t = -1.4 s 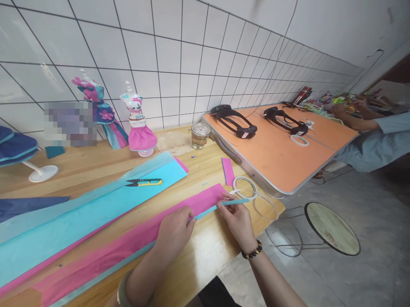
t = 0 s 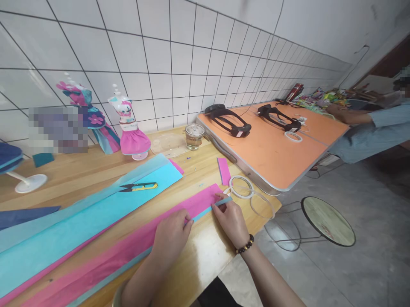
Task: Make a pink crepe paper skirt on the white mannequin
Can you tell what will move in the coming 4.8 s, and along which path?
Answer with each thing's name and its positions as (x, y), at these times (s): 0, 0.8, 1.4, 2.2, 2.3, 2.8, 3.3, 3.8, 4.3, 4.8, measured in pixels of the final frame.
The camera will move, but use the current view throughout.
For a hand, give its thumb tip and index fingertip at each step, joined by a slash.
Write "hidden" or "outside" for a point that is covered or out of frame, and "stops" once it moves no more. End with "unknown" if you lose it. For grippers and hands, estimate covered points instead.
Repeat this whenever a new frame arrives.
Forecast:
long pink crepe paper strip with blue trim: (133, 244) (134, 247) (136, 247) (143, 242) (144, 241) (143, 240) (143, 240) (138, 244) (145, 247) (132, 260)
left hand: (188, 221)/(188, 226) (188, 221)/(188, 224) (212, 216)/(213, 214) (218, 218)/(217, 207) (219, 218)/(217, 207) (221, 217)/(218, 205) (224, 218)/(220, 202) (223, 219)/(220, 202) (212, 238)/(212, 221) outside/(144, 276)
right hand: (215, 204)/(214, 195) (218, 201)/(217, 193) (221, 199)/(220, 202) (241, 188)/(233, 187) (243, 187)/(237, 185) (250, 184)/(248, 181) (241, 204)/(234, 194) (232, 206)/(227, 195) (231, 207)/(225, 198) (199, 237)/(195, 224)

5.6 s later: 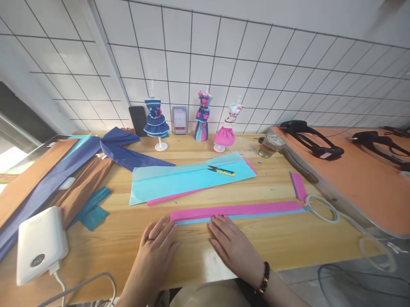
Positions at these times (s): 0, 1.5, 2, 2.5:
right hand: (214, 240)/(208, 227) (252, 235)/(244, 218) (290, 219)/(283, 208) (273, 203)/(266, 195)

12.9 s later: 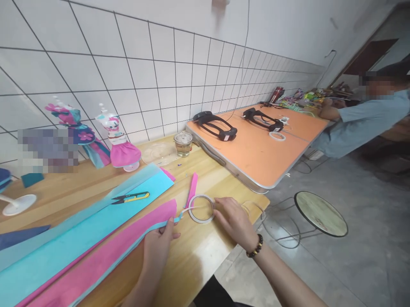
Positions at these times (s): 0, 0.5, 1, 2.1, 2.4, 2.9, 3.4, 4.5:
long pink crepe paper strip with blue trim: (109, 254) (76, 275) (49, 290) (77, 273) (78, 272) (76, 273) stops
yellow and black thread snips: (131, 198) (131, 198) (127, 200) (195, 257) (196, 252) (189, 246) (186, 242) (182, 241)
left hand: (175, 218)/(175, 221) (174, 218)/(174, 228) (174, 220)/(172, 234) (177, 220)/(174, 232) (178, 220)/(173, 233) (178, 221)/(176, 228) (177, 219)/(174, 227) (172, 220)/(170, 230)
right hand: (215, 212)/(213, 201) (190, 189)/(185, 187) (124, 205)/(125, 199) (191, 247)/(198, 261) (190, 241)/(189, 258) (187, 230)/(175, 244) (185, 227)/(173, 240) (181, 226)/(175, 247)

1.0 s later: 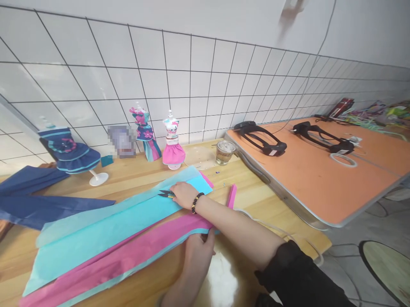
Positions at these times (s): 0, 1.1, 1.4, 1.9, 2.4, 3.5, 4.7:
long pink crepe paper strip with blue trim: (125, 256) (142, 250) (143, 249) (143, 250) (143, 249) (142, 248) (146, 248)
yellow and black thread snips: (170, 194) (244, 278) (243, 273) (230, 261) (228, 256) (223, 253) (223, 253)
right hand: (168, 199)/(169, 193) (242, 265)/(245, 283) (237, 258)/(235, 276) (228, 243)/(217, 253) (226, 238)/(215, 249) (222, 237)/(218, 257) (222, 235)/(214, 251)

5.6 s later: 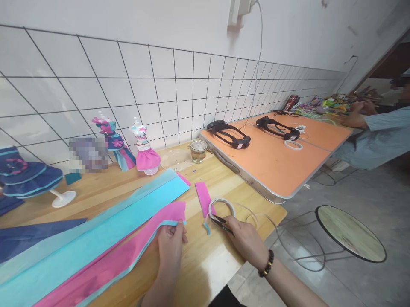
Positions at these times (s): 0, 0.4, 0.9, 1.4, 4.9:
long pink crepe paper strip with blue trim: (119, 258) (126, 250) (125, 252) (103, 264) hidden
yellow and black thread snips: (222, 224) (235, 196) (227, 193) (207, 205) (198, 216)
white tape roll: (222, 210) (236, 187) stops
right hand: (227, 227)/(222, 226) (241, 201)/(237, 198) (227, 197)/(224, 190) (207, 211)/(206, 207) (200, 217)/(197, 222)

